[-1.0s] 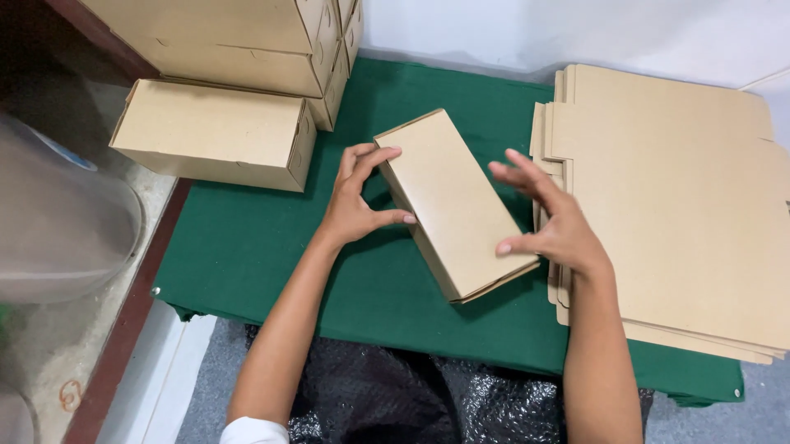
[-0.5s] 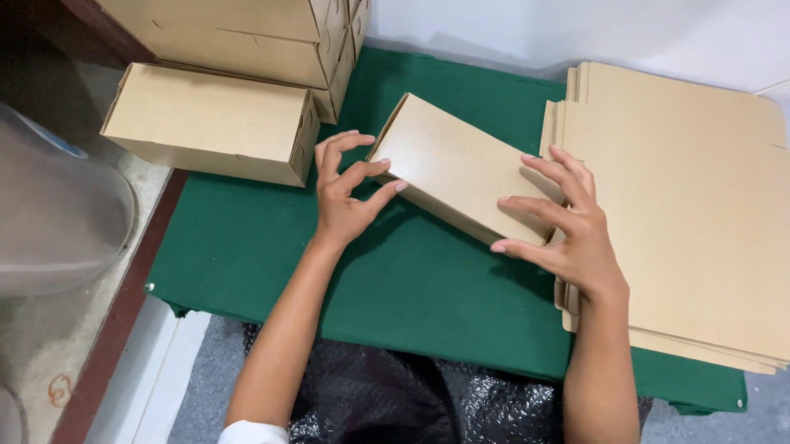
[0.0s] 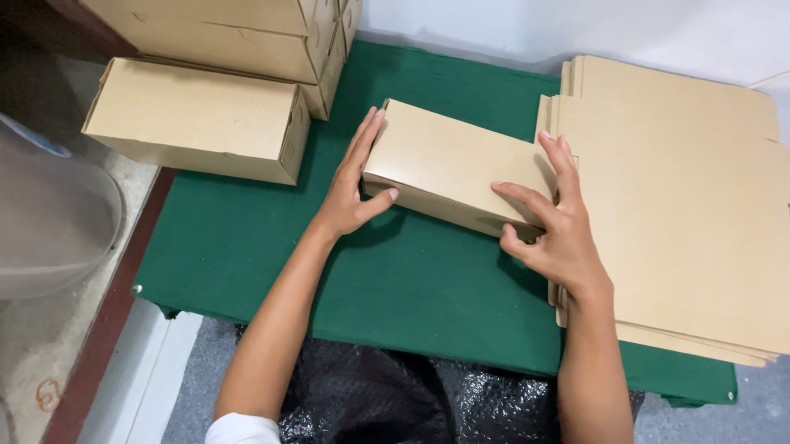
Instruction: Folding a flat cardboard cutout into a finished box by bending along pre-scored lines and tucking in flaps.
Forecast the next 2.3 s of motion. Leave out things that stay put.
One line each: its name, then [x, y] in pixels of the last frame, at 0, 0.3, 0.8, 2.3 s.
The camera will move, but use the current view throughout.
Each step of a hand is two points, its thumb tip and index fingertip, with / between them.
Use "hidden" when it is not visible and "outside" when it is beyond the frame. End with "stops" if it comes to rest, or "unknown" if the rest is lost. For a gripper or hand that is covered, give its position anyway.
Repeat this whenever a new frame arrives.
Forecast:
folded brown cardboard box: [457, 169] [461, 164] [465, 166] [184, 83]
left hand: [396, 190]/[382, 114] [397, 189]/[385, 113] [404, 187]/[403, 143] [102, 119]/[86, 95]
right hand: [504, 223]/[496, 188] [506, 217]/[499, 186] [513, 209]/[523, 177] [258, 153]/[310, 70]

